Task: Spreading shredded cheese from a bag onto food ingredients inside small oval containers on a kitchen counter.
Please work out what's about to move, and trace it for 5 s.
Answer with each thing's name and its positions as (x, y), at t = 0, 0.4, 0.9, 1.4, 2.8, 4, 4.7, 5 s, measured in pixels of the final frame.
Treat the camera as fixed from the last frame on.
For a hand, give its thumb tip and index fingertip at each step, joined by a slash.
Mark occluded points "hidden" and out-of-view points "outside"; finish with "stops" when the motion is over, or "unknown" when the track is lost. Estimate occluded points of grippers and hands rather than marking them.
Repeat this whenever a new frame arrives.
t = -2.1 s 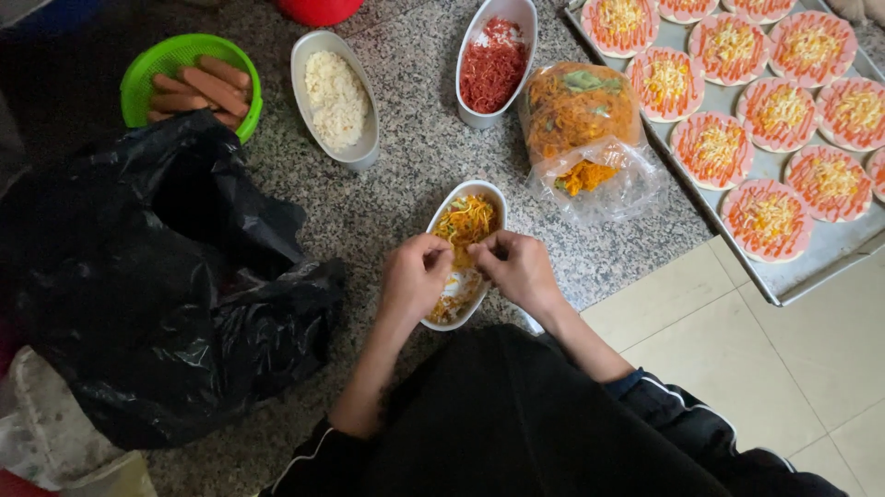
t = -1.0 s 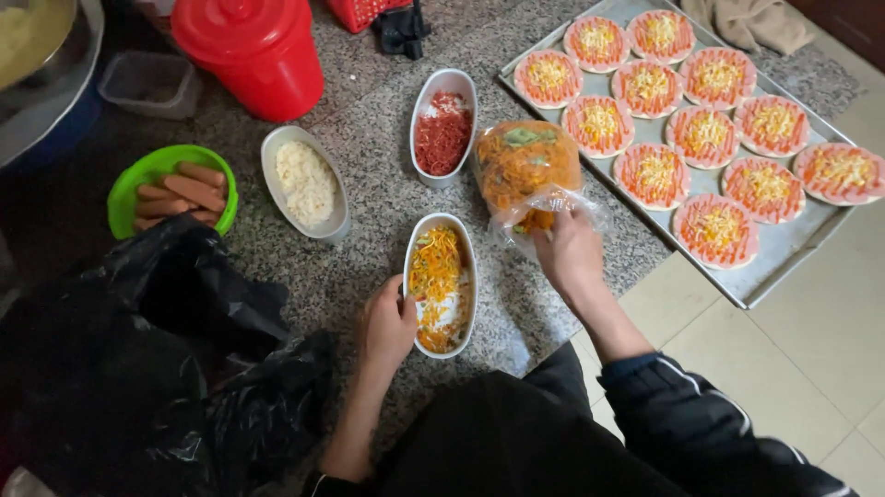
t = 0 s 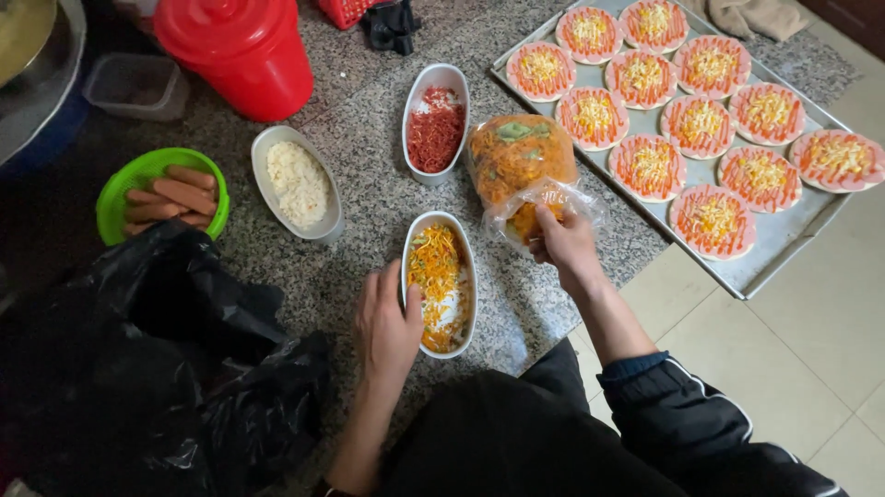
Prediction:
handful of orange shredded cheese: hidden hidden hidden hidden (535, 239) (453, 300) (459, 289) (461, 289)
left hand: (416, 289)/(400, 262) (523, 266)/(525, 241) (539, 242)/(540, 203) (536, 241)/(555, 205) (474, 251)/(480, 235) (445, 292)/(444, 289) (450, 300)/(451, 284) (441, 294)/(443, 290)
right hand: (541, 206)/(540, 214) (555, 218)/(562, 210) (555, 232)/(546, 217) (544, 224)/(548, 202) (542, 238)/(530, 228) (455, 287)/(444, 284) (469, 278)/(450, 273) (473, 278)/(456, 272)

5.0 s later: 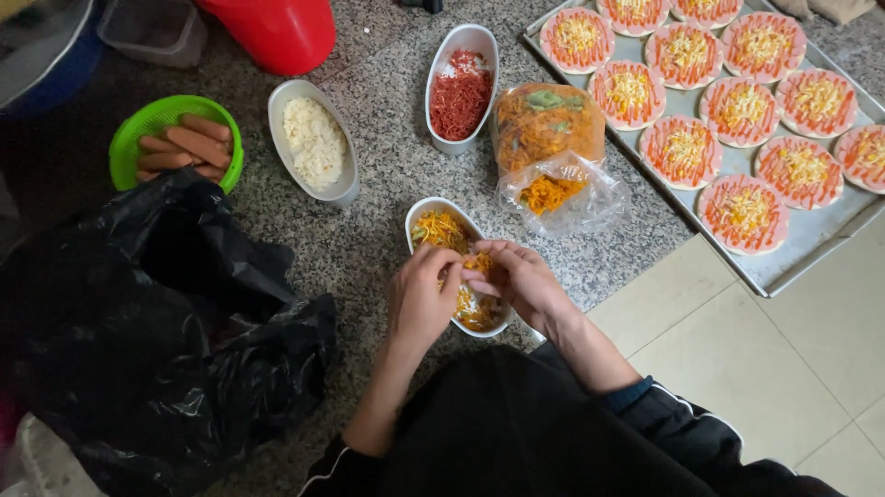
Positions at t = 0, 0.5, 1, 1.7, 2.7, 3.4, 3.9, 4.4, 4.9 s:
right hand: (492, 253)/(474, 247) (486, 257)/(469, 250) (486, 258)/(467, 259) (465, 266)/(465, 272) (497, 239)/(476, 242) (477, 265)/(466, 244) (482, 260)/(468, 245) (471, 265)/(462, 251) (480, 258)/(474, 247)

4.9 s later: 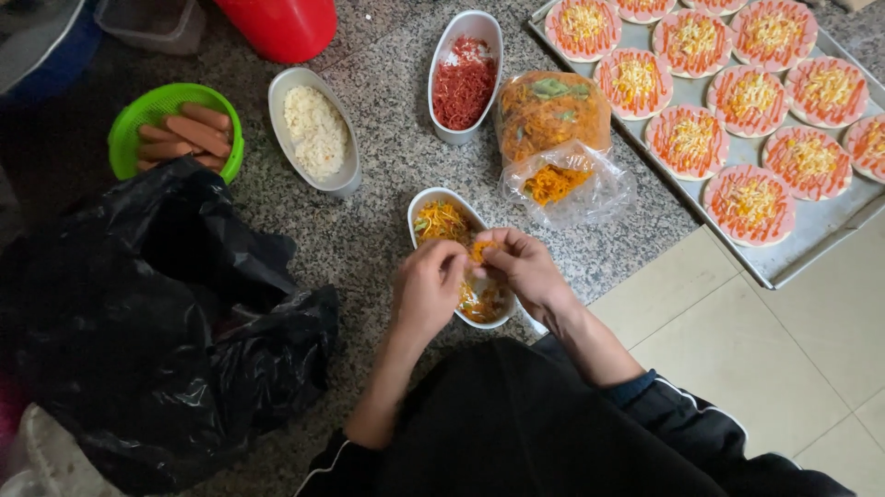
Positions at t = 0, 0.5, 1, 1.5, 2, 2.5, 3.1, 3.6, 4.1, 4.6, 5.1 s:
handful of orange shredded cheese: (483, 251) (468, 258) (486, 269) (489, 257) (482, 254) (480, 263) (482, 264) (487, 255) (483, 266) (474, 259) (477, 255)
left hand: (462, 258)/(465, 259) (452, 254)/(451, 251) (438, 248)/(436, 249) (459, 258)/(459, 262) (434, 243)/(434, 243) (434, 245)/(437, 244) (459, 258)/(459, 262) (405, 236)/(405, 239) (451, 262)/(446, 262) (470, 262)/(471, 251) (448, 248)/(449, 245)
right hand: (482, 249)/(476, 239) (469, 254)/(467, 256) (464, 273)/(474, 274) (472, 252)/(469, 252) (476, 255)/(474, 257) (470, 266)/(473, 270) (467, 266)/(467, 266) (483, 260)/(483, 258) (474, 268)/(479, 268) (478, 252)/(464, 238) (490, 257)/(470, 246)

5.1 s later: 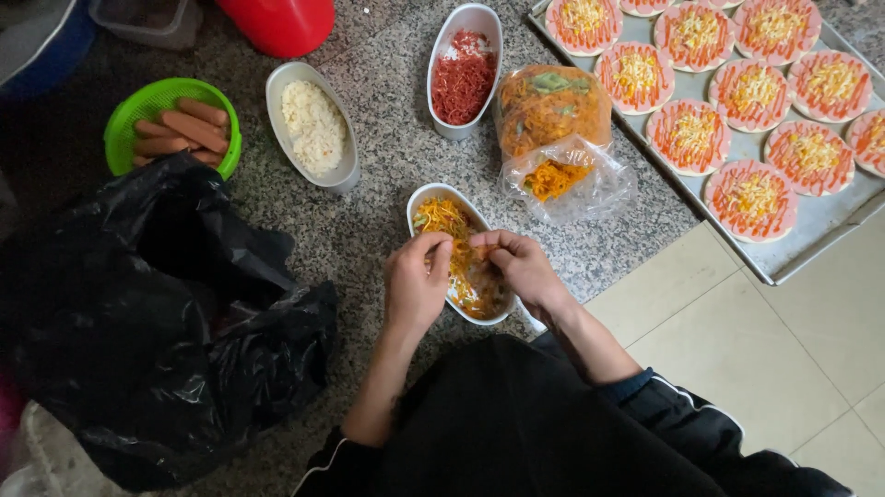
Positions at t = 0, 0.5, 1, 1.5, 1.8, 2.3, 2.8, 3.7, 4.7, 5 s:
left hand: (448, 244)/(449, 241) (450, 248)/(459, 237) (448, 248)/(454, 234) (450, 252)/(453, 243) (454, 253)/(454, 249) (449, 247)/(449, 248) (463, 257)/(462, 259) (462, 256)/(458, 254) (445, 259)/(443, 255) (455, 268)/(452, 266)
right hand: (490, 253)/(470, 242) (475, 248)/(470, 256) (481, 246)/(465, 246) (464, 256)/(464, 257) (464, 253)/(464, 258) (471, 253)/(470, 261) (466, 258)/(468, 265) (471, 255)/(466, 253) (479, 254)/(473, 252) (461, 265)/(460, 261)

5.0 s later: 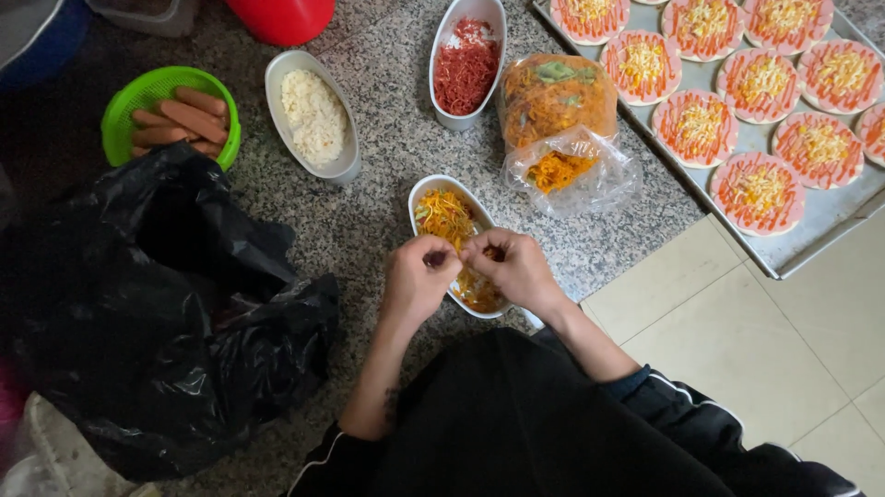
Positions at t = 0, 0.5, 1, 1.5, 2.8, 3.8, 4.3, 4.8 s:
handful of orange shredded cheese: (484, 253) (475, 252) (479, 253) (471, 249) (468, 244) (481, 245) (471, 245) (469, 245)
left hand: (457, 260)/(454, 258) (461, 263)/(461, 259) (455, 250)/(447, 253) (458, 248)/(453, 249) (458, 244)/(459, 242) (447, 241)/(447, 246) (466, 249)/(464, 248) (462, 246)/(462, 248)
right hand: (463, 258)/(462, 253) (469, 255)/(469, 251) (471, 255)/(473, 253) (473, 246)/(468, 249) (477, 242)/(471, 251) (485, 243)/(478, 249) (478, 242)/(473, 246) (474, 242)/(472, 252)

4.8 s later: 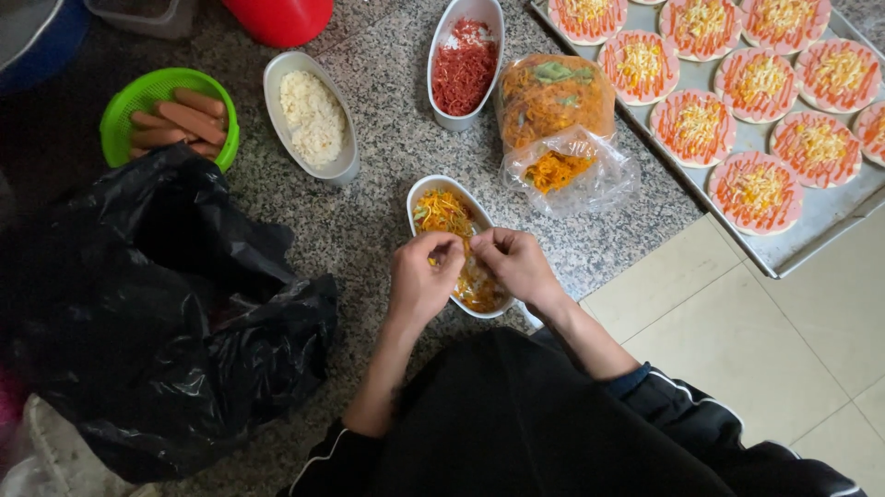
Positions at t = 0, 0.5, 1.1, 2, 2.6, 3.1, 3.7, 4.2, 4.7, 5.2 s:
right hand: (473, 242)/(470, 252) (480, 233)/(477, 237) (464, 246)/(464, 250) (478, 249)/(475, 249) (471, 257)/(474, 256) (485, 228)/(460, 228) (476, 244)/(462, 238) (482, 240)/(471, 237) (469, 251)/(464, 239) (472, 251)/(463, 239)

